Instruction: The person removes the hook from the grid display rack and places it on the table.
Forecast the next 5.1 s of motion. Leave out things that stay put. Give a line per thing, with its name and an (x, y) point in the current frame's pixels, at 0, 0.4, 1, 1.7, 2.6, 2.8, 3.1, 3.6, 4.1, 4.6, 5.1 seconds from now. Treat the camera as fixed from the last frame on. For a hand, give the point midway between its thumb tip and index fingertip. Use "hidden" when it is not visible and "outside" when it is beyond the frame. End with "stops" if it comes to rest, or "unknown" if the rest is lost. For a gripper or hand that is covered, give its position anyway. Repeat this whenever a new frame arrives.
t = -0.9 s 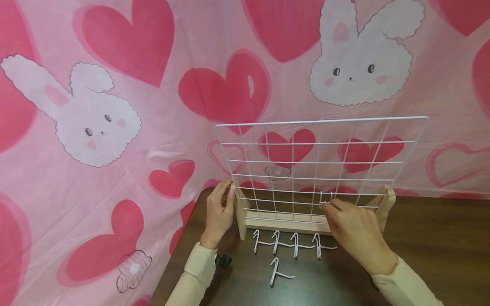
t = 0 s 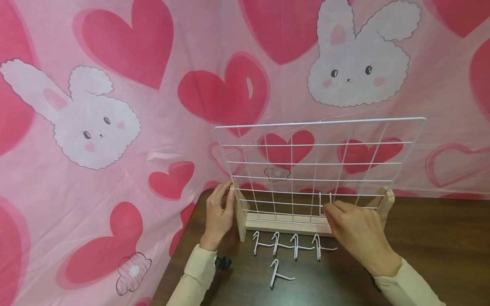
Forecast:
white metal hook: (325, 203) (325, 203) (326, 199) (315, 213) (302, 254) (301, 259) (300, 269) (299, 274) (303, 273) stops
right hand: (333, 215) (334, 215) (330, 207) (321, 224) (313, 267) (311, 272) (310, 276) (309, 281) (314, 277) stops

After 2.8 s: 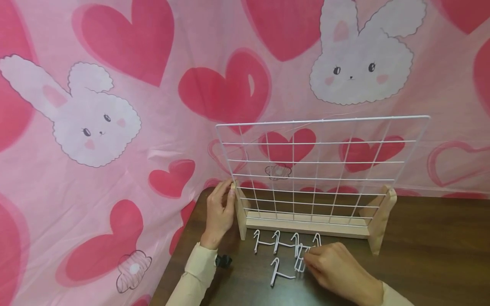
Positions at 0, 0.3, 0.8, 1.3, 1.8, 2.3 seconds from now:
white metal hook: (302, 258) (301, 268) (300, 273) (303, 272) stops

